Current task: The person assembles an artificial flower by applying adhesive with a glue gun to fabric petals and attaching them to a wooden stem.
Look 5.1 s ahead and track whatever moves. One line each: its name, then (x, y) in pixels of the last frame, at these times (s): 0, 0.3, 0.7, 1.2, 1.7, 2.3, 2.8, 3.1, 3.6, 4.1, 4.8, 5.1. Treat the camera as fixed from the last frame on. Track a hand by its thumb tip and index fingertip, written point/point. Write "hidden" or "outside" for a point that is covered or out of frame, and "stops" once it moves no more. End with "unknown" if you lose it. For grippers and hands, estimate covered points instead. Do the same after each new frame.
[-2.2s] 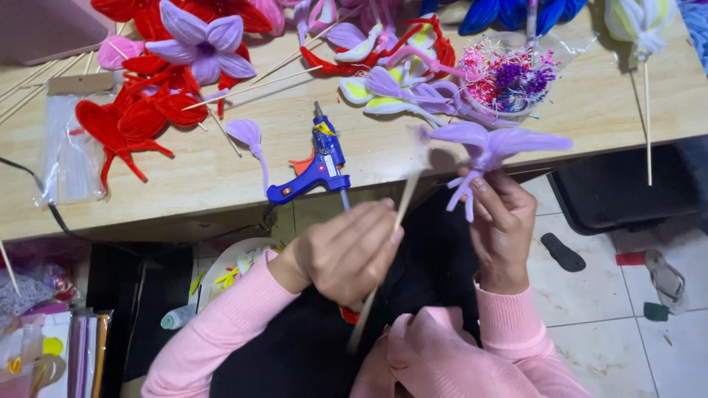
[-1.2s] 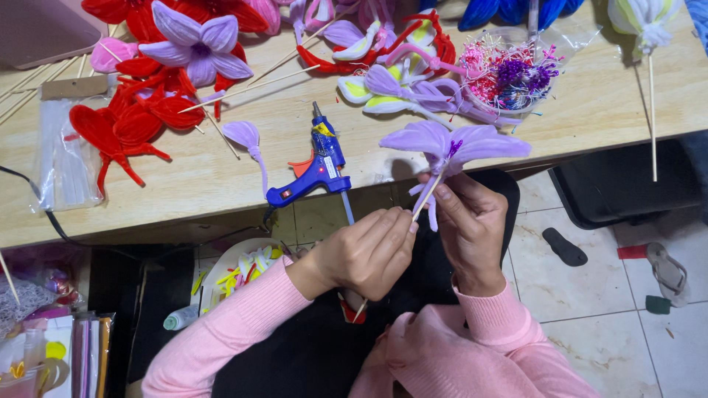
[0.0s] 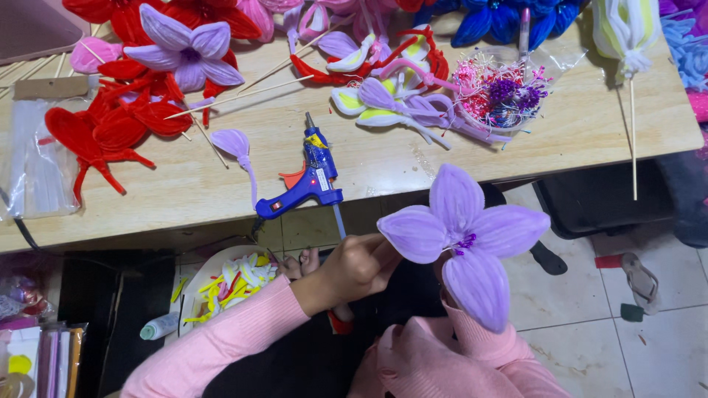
lilac fabric flower: (465, 238) (470, 229) (475, 175) (446, 174) (488, 179) (527, 235) (520, 229) (512, 234) (502, 241) (484, 209) (411, 202) (410, 198)
wooden stem stick: hidden hidden (409, 253) (396, 259) (404, 250) (419, 219) (412, 210) (406, 209) (410, 213) (403, 242) (385, 310) (387, 305)
single lilac fabric petal: (231, 143) (231, 143) (231, 143) (226, 143) (338, 200) (418, 252) (419, 253) (438, 271) (440, 274) (430, 245) (388, 234) (386, 225)
left hand: (401, 253)/(391, 255) (408, 252)/(406, 251) (332, 202)/(323, 198) (235, 141)/(212, 132) (350, 223)/(354, 175) (429, 269)/(422, 247) (423, 256)/(430, 237) (438, 278)/(443, 256) (439, 280)/(442, 266) (426, 250)/(423, 229) (383, 223)/(381, 215) (390, 228)/(381, 204)
right hand: (462, 224)/(478, 206) (459, 224)/(473, 207) (453, 207)/(463, 191) (428, 207)/(435, 195) (458, 209)/(460, 200) (480, 233)/(456, 234) (481, 223)/(505, 222) (474, 223)/(473, 206) (476, 224)/(488, 204) (455, 228)/(471, 218) (399, 231)/(397, 214) (399, 225)/(399, 221)

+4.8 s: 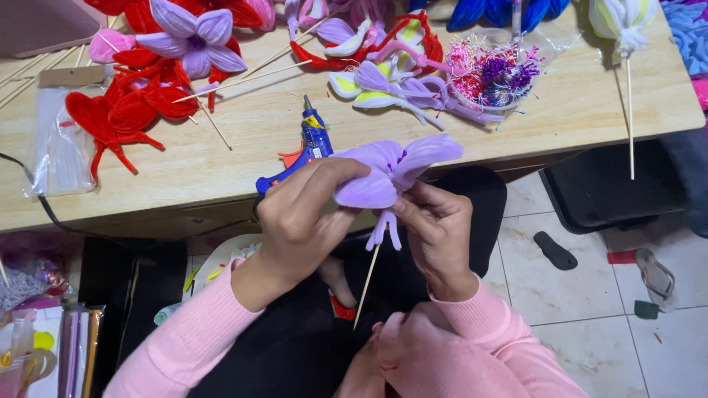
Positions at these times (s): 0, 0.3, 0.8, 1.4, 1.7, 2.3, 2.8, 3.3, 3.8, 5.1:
lilac fabric flower: (396, 168) (396, 165) (403, 164) (403, 163) (405, 164) (405, 165) (411, 174) (414, 181) (413, 179) (410, 174)
wooden stem stick: (371, 271) (374, 268) (376, 261) (385, 251) (377, 245) (372, 250) (370, 243) (371, 249) (375, 250) hidden
single lilac fabric petal: (367, 190) (369, 186) (360, 183) (368, 192) (365, 190) (371, 188) (380, 203) (386, 212) (385, 205) (372, 197)
left hand: (364, 182)/(362, 174) (375, 192)/(364, 166) (366, 191)/(362, 160) (380, 197)/(363, 170) (383, 195)/(364, 168) (373, 196)/(351, 183) (385, 201)/(385, 203) (392, 207)/(387, 218) (392, 220)/(381, 212) (392, 200)/(379, 208)
right hand: (387, 200)/(387, 185) (387, 195)/(388, 192) (406, 204)/(404, 194) (401, 196)/(407, 179) (400, 194)/(406, 174) (400, 202)/(407, 185) (408, 201)/(422, 188) (415, 209)/(430, 201) (413, 205)/(426, 193) (402, 199)/(427, 195)

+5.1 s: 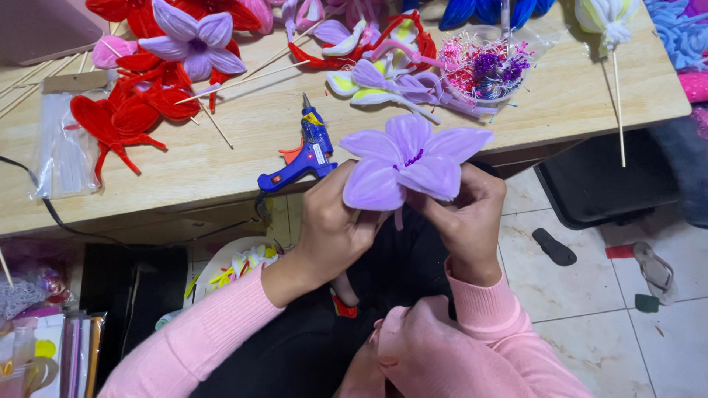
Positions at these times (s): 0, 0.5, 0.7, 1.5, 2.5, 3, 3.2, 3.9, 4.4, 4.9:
lilac fabric flower: (409, 161) (405, 157) (402, 151) (404, 158) (423, 203) (402, 154) (400, 156) (423, 210) (445, 187) (457, 199)
wooden stem stick: hidden hidden hidden hidden hidden (374, 253) (368, 248) (321, 243) (287, 240) (288, 249)
single lilac fabric petal: (373, 186) (377, 185) (371, 172) (376, 181) (403, 250) (376, 164) (380, 169) (409, 263) (443, 236) (468, 251)
left hand: (393, 186)/(381, 194) (384, 185)/(375, 195) (392, 183)/(374, 194) (379, 187)/(368, 201) (382, 214)/(381, 213) (386, 182)/(387, 177) (386, 186)/(389, 181) (393, 221)/(380, 189) (392, 204)/(399, 193) (395, 219)/(410, 213)
right hand: (402, 188)/(426, 182) (403, 185)/(420, 169) (398, 186)/(414, 168) (404, 186)/(418, 170) (418, 202)/(427, 198) (401, 185)/(406, 173) (396, 191)/(406, 177) (409, 208)/(417, 202) (393, 219)/(412, 197) (413, 222)/(393, 195)

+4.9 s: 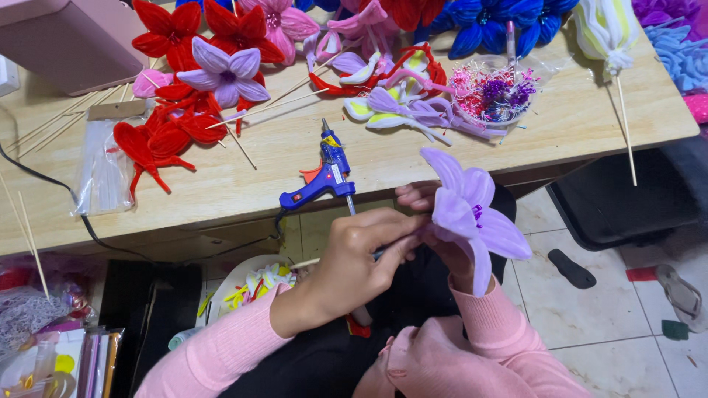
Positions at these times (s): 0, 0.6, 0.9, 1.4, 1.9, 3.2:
lilac fabric flower: (470, 216) (446, 239) (446, 242) (446, 234) (434, 181) (411, 190)
wooden stem stick: (310, 262) (344, 198) (354, 199) hidden hidden hidden
single lilac fabric petal: (481, 265) (430, 286) (426, 290) (425, 281) (427, 216) (383, 216)
left hand: (411, 233)/(426, 227) (405, 223)/(415, 226) (412, 230)/(418, 235) (412, 226)/(416, 220) (450, 251)/(439, 194) (386, 204)/(408, 193)
right hand: (428, 239)/(408, 212) (430, 243)/(417, 212) (432, 235)/(426, 211) (427, 217)/(428, 199) (421, 210)/(418, 206) (404, 225)/(398, 235)

